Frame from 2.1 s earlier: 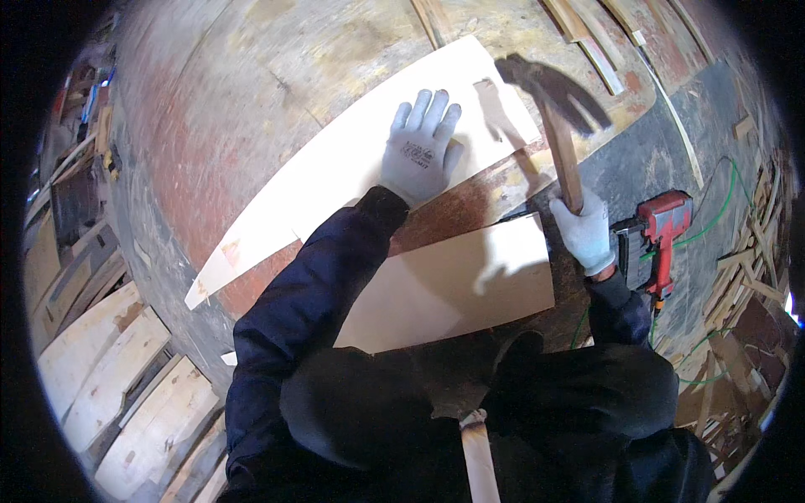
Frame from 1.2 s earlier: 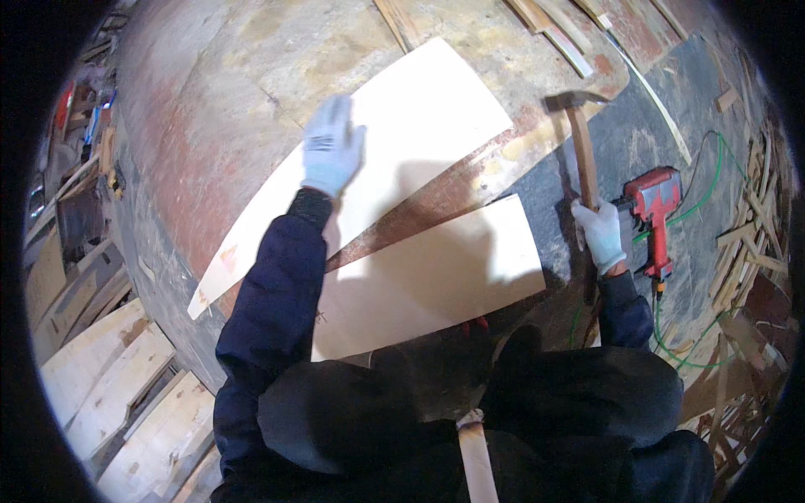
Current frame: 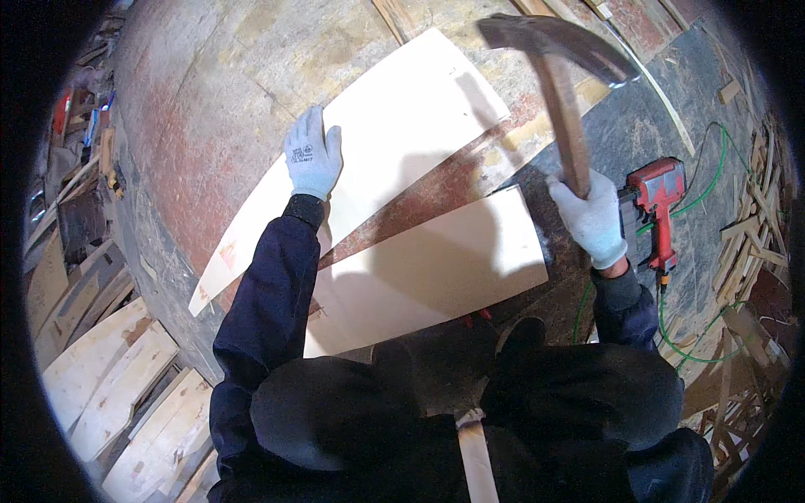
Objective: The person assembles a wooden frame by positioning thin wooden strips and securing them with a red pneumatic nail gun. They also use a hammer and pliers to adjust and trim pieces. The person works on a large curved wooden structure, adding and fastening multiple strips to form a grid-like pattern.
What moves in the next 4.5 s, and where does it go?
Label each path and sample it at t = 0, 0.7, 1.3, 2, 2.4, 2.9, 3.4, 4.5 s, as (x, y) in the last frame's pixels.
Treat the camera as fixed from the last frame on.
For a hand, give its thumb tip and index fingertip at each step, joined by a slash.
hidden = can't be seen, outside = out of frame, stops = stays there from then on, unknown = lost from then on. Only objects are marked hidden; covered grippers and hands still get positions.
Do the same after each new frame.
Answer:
claw hammer with wooden handle: (560, 98) (583, 141) (564, 176) stops
curved notched plywood panel: (367, 151) (363, 162) (418, 237) (426, 249) (424, 237) (415, 192) (312, 146) (338, 108)
left hand: (335, 129)/(318, 109) (317, 140)/(305, 136) (390, 301)/(410, 268) (359, 316)/(377, 282) (327, 305)/(348, 266) (321, 266)/(322, 253) (264, 153)/(256, 142) (266, 119)/(263, 103)
right hand: (552, 183)/(556, 185) (582, 202)/(594, 188) (581, 169)/(549, 168) (594, 175)/(554, 173) (598, 171)/(562, 164) (612, 213)/(596, 205) (566, 309)/(580, 300) (512, 357)/(527, 353)

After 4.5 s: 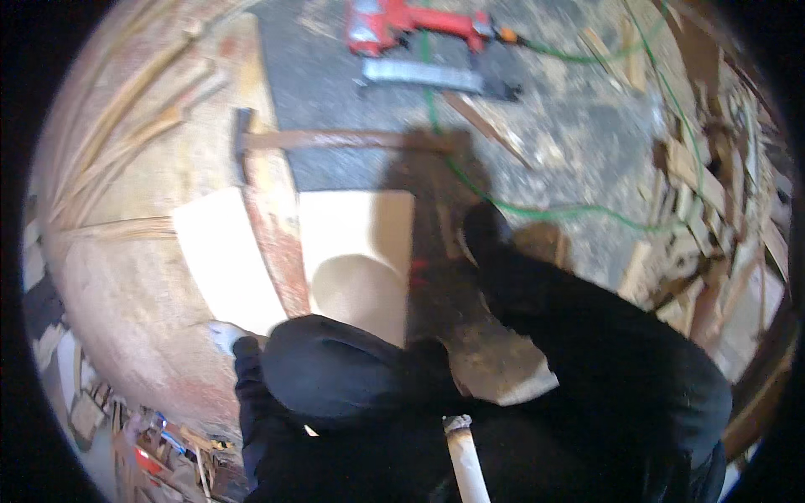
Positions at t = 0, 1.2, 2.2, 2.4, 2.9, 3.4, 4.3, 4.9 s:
curved notched plywood panel: (233, 270) (252, 301) (252, 292) (256, 284) (264, 293) (243, 320) (247, 327) (248, 330)
curved notched plywood panel: (355, 277) (348, 322) (326, 376) stops
red-handled pliers: (419, 272) (419, 272) (419, 272) (409, 269) (322, 233) (270, 224) (276, 254) (242, 250)
left hand: (218, 326)/(207, 323) (249, 348)/(246, 343) (213, 302)/(207, 301) (212, 287)/(217, 292) (223, 300)/(227, 301) (256, 263)/(226, 262) (279, 266)/(245, 256) (245, 263)/(223, 256)
right hand: (507, 243)/(516, 224) (381, 244)/(371, 226) (415, 260)/(412, 253) (425, 254)/(420, 243) (364, 233)/(352, 234) (312, 216)/(295, 206) (309, 245)/(308, 250) (262, 235)/(274, 242)

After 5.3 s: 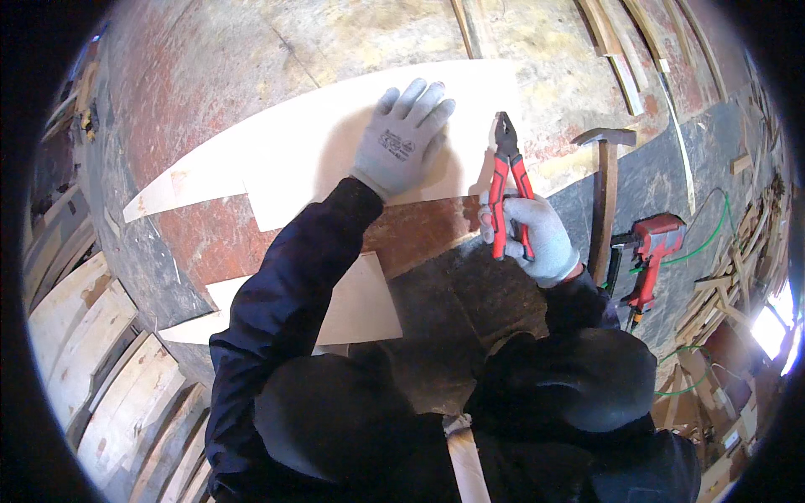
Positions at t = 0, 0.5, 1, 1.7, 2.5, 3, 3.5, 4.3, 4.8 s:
red-handled pliers: (509, 179) (550, 162) (534, 150) (532, 138) (535, 160) (466, 183) (536, 237) (549, 149) (540, 141)
right hand: (505, 205)/(484, 201) (551, 196)/(545, 176) (552, 176)/(561, 145) (557, 168)/(564, 137) (537, 190)/(527, 182) (479, 221)/(464, 208) (536, 288)/(502, 242) (579, 192)/(584, 160) (579, 174)/(587, 139)

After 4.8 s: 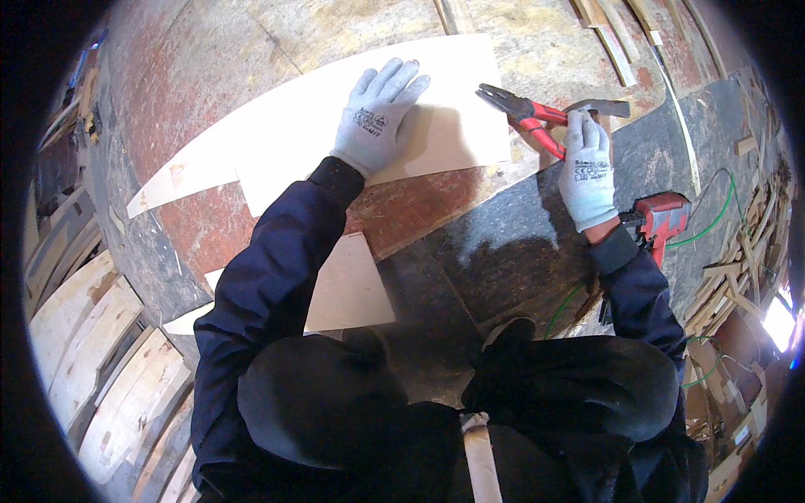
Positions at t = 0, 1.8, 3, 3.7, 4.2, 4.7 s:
curved notched plywood panel: (314, 126) (323, 131) (339, 131) (421, 131) (426, 88) hidden
curved notched plywood panel: (333, 289) (333, 289) (333, 289) (333, 289) (333, 289) (251, 306)
red-handled pliers: (526, 113) (461, 290) stops
left hand: (408, 109)/(425, 80) (484, 182)/(490, 162) (331, 229)/(331, 203) (397, 233)/(409, 228) (353, 218)/(374, 209) (356, 206)/(356, 217)
right hand: (571, 148)/(576, 110) (516, 150)/(510, 152) (536, 199)/(527, 191) (503, 256)/(499, 251) (516, 228)/(513, 229) (318, 53)/(315, 78)

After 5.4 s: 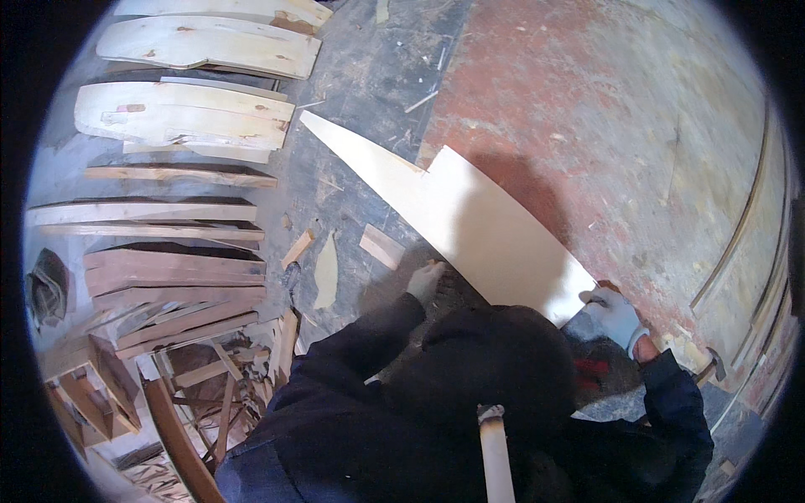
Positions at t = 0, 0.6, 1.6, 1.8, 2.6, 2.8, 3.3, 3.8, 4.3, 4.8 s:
claw hammer with wooden handle: (707, 370) (707, 370) (707, 370) (700, 366) (675, 352) (645, 360) hidden hidden hidden hidden
curved notched plywood panel: (468, 224) (511, 242) (742, 380) (751, 386) (777, 369) (777, 369) (765, 324) (748, 372) (729, 364) (729, 364)
left hand: (448, 266)/(452, 270) (445, 246)/(465, 251) (634, 292)/(633, 289) (613, 292)/(613, 291) (748, 320)/(740, 312) (754, 332)/(747, 328) (757, 260)/(751, 249) (713, 362)/(705, 362) (700, 269)/(716, 277) (702, 297)/(714, 304)
right hand: (592, 305)/(588, 298) (590, 294)/(596, 285) (686, 405)/(691, 389) (719, 401)/(719, 391) (658, 377)/(666, 380) (640, 389)/(647, 390) (660, 431)/(662, 425) (714, 405)/(711, 402) (680, 404)/(675, 408) (688, 398)/(679, 399)

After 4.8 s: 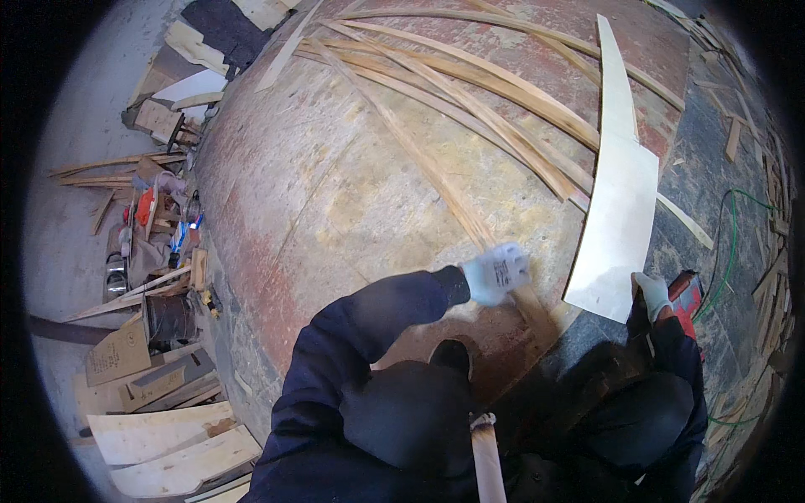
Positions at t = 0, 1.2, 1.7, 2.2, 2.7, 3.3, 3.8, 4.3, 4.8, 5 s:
curved notched plywood panel: (623, 195) (628, 192) (680, 211) (693, 234) (693, 273) (689, 274) (669, 245) (659, 250) (639, 277) (634, 276)
long curved wooden strip: (421, 163) (442, 187) (442, 181) (437, 87) (469, 68) stops
long curved wooden strip: (465, 101) (465, 101) (465, 101) (465, 101) (484, 105) (501, 79) (509, 80) stops
left hand: (509, 297)/(521, 279) (514, 320)/(526, 309) (514, 328)/(517, 316) (527, 194)/(521, 176) (582, 245)/(594, 231) (603, 188)/(607, 176) (596, 195)/(601, 182) (660, 235)/(662, 205) (688, 240)/(694, 193) (679, 230)/(687, 184)
right hand: (637, 273)/(636, 285) (655, 268)/(642, 272) (689, 298)/(675, 298) (695, 332)/(682, 330) (689, 366)/(679, 364) (680, 366)/(670, 364) (644, 332)/(647, 329) (631, 314)/(631, 310) (613, 329)/(624, 317) (609, 323)/(621, 308)

